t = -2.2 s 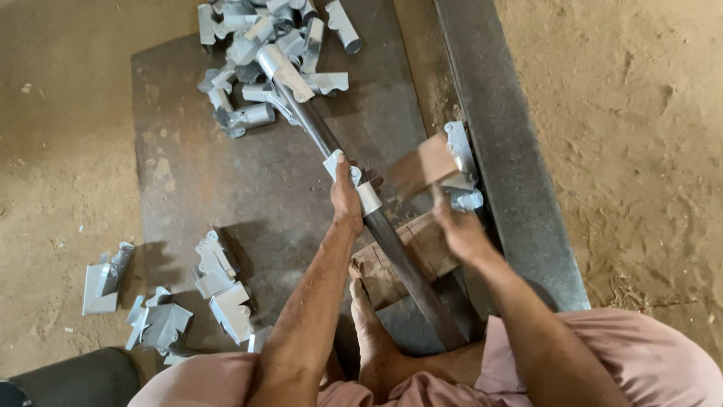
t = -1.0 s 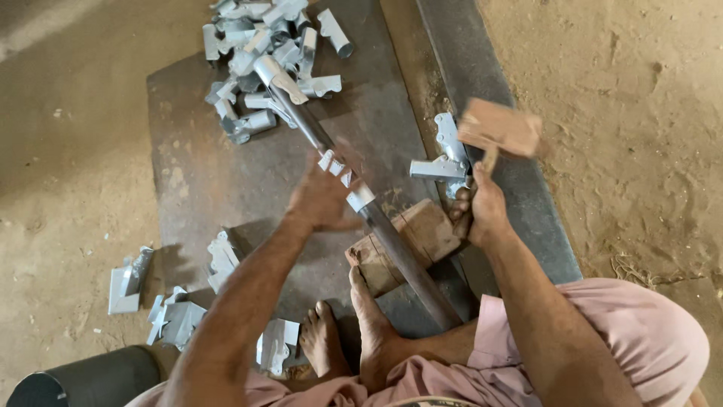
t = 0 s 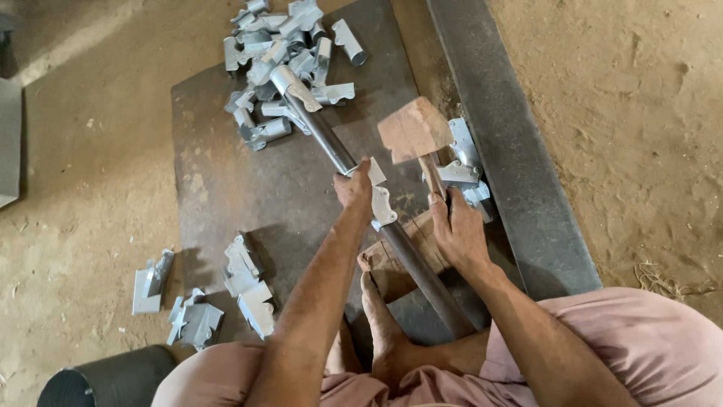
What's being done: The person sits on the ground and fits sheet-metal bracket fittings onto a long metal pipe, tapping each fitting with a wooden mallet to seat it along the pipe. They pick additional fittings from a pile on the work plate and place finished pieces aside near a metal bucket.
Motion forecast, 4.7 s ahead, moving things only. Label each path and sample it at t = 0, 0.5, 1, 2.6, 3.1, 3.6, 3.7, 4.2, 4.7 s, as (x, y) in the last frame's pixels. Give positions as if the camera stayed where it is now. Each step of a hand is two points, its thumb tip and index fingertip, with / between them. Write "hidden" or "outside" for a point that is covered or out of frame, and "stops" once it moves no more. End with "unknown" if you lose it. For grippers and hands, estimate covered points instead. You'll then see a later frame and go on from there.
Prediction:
wooden mallet: (415, 130) (449, 120) (395, 151) (411, 166) (410, 170) (411, 177) (412, 177) (412, 178) (405, 176)
sheet-metal bracket fitting: (377, 194) (374, 199) (369, 201) (318, 127) (316, 134) stops
left hand: (361, 159)/(349, 173) (332, 160)/(352, 177) (328, 169)/(354, 179) (305, 109)/(302, 105) unknown
right hand: (438, 201)/(445, 203) (438, 199)/(441, 201) (423, 204)/(427, 200) (424, 217)/(426, 223) (425, 219)/(430, 225) (429, 225)/(434, 220) (429, 224)/(437, 226) (429, 224)/(437, 233) (424, 225)/(427, 222)

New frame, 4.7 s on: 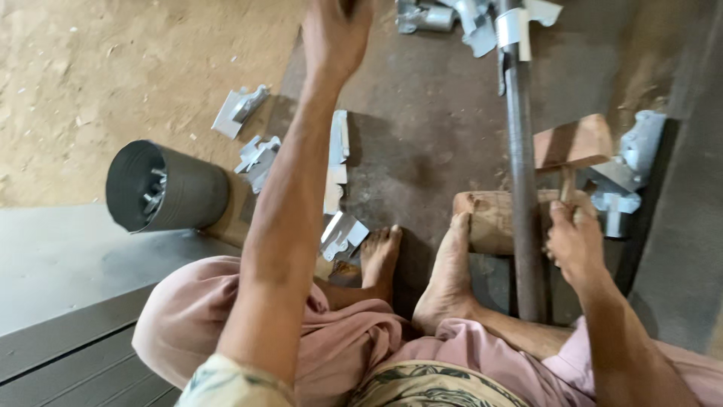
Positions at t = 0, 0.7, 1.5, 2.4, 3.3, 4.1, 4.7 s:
wooden mallet: (572, 144) (572, 146) (618, 166) outside (680, 174) (651, 152) (592, 162)
sheet-metal bracket fitting: (334, 189) (346, 143) (528, 127) (532, 135) (523, 143) stops
left hand: (362, 21)/(350, 14) (335, 143)/(329, 136) (529, 107)/(488, 100) (540, 110)/(495, 110) (523, 105)/(503, 128) (499, 110)/(524, 130) (512, 107)/(503, 111)
right hand: (556, 204)/(557, 203) (558, 205)/(557, 209) (617, 228)/(627, 234) (677, 233)/(666, 235) (631, 212)/(605, 225) (618, 203)/(590, 229) (604, 195)/(585, 205)

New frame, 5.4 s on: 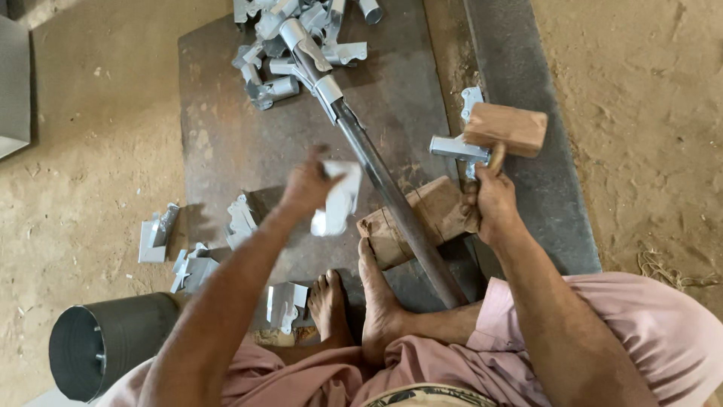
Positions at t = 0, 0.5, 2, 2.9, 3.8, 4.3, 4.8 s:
wooden mallet: (505, 129) (456, 104) (394, 139) (508, 87) (452, 108) (462, 92) (435, 159)
sheet-metal bracket fitting: (338, 199) (392, 173) (371, 163) (355, 139) (303, 53) stops
sheet-metal bracket fitting: (241, 218) (241, 218) (241, 218) (241, 218) (248, 221) (284, 118) (364, 139)
left hand: (346, 174)/(339, 162) (371, 136)/(363, 156) (351, 149)/(375, 151) (366, 141)/(378, 151) (256, 213)/(247, 223) (277, 126)/(282, 120) (365, 120)/(348, 129)
right hand: (478, 165)/(475, 177) (455, 183)/(465, 179) (429, 187)/(436, 191) (478, 156)/(476, 169) (454, 161)/(457, 175) (449, 170)/(455, 175) (431, 199)/(436, 184)

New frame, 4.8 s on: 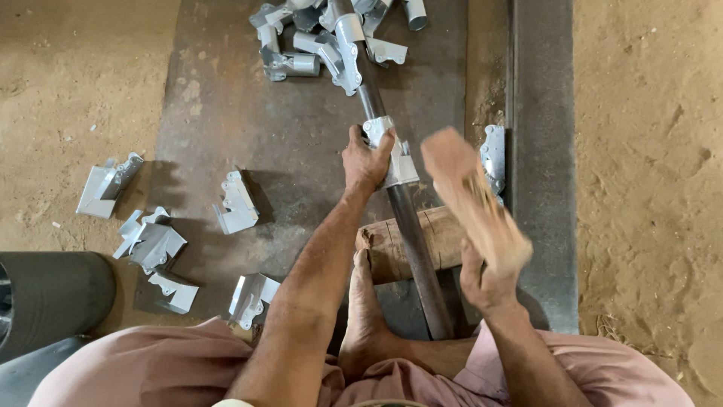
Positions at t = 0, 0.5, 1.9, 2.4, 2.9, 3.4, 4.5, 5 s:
wooden mallet: (474, 198) (437, 190) (559, 159) (439, 174) (514, 158) (458, 158) (453, 136) (506, 133)
sheet-metal bracket fitting: (391, 151) (393, 150) (390, 160) (388, 162) (388, 175) (389, 173) (395, 182) (392, 183)
left hand: (393, 131)/(368, 134) (394, 134)/(371, 136) (383, 130)/(387, 147) (375, 133)/(398, 147) (367, 143)/(405, 150) (381, 139)/(367, 131) (393, 141)/(368, 141) (365, 131)/(364, 154)
right hand: (462, 237)/(468, 222) (454, 230)/(470, 230) (494, 201)/(480, 215) (460, 212)/(452, 228) (478, 203)/(465, 226) (469, 205)/(458, 221) (455, 204)/(458, 220) (463, 208)/(458, 210)

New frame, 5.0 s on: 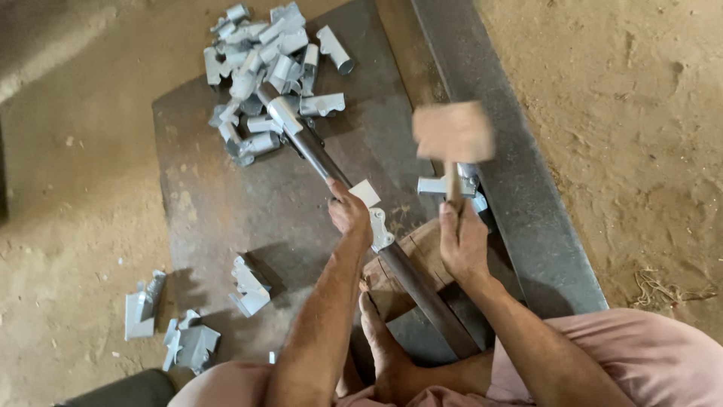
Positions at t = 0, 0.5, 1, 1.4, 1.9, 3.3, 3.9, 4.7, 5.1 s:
wooden mallet: (453, 132) (394, 166) (417, 140) (429, 140) (368, 176) (422, 147) (421, 182) (409, 195) (475, 200)
sheet-metal bracket fitting: (374, 215) (369, 214) (365, 203) (363, 201) (364, 202) hidden (261, 90) stops
sheet-metal bracket fitting: (250, 286) (250, 286) (250, 286) (250, 286) (250, 286) (220, 298) (351, 180) (357, 180) (366, 189)
left hand: (330, 179)/(343, 196) (323, 181)/(346, 195) (329, 183)/(355, 184) (353, 177)/(367, 174) (343, 177)/(368, 179) (221, 265)/(213, 270) (348, 166)/(331, 177) (358, 170)/(342, 171) (364, 171)/(338, 190)
right hand: (442, 216)/(442, 218) (430, 215)/(438, 222) (434, 219)/(441, 228) (433, 220)/(440, 211) (416, 228)/(427, 242) (437, 208)/(441, 224) (443, 225)/(452, 220) (436, 233)/(453, 222) (453, 240)/(459, 230)

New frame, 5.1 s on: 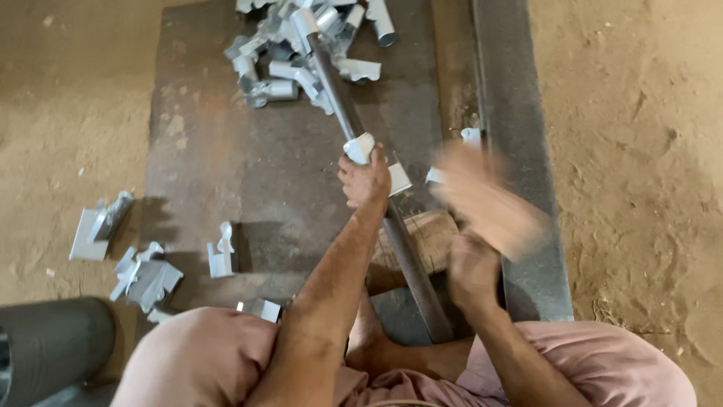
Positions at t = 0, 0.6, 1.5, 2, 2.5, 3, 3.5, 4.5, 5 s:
wooden mallet: (488, 200) (546, 142) (425, 178) (488, 156) (426, 172) (513, 175) (423, 156) (477, 135) (412, 155)
sheet-metal bracket fitting: (378, 165) (373, 172) (368, 175) (367, 182) (369, 184) (354, 191) (367, 191) (368, 190) (361, 182)
left hand: (381, 147)/(347, 159) (373, 145)/(355, 159) (358, 150)/(375, 158) (350, 154)/(381, 156) (364, 157)/(346, 141) (371, 220)/(386, 210) (359, 163)/(347, 163) (335, 149)/(354, 172) (332, 154)/(361, 164)
right hand: (458, 232)/(463, 225) (490, 211)/(480, 217) (448, 207)/(442, 233) (450, 207)/(442, 220) (447, 212)/(442, 229) (480, 202)/(473, 214) (434, 205)/(432, 216) (436, 208)/(438, 209) (430, 208)/(440, 209)

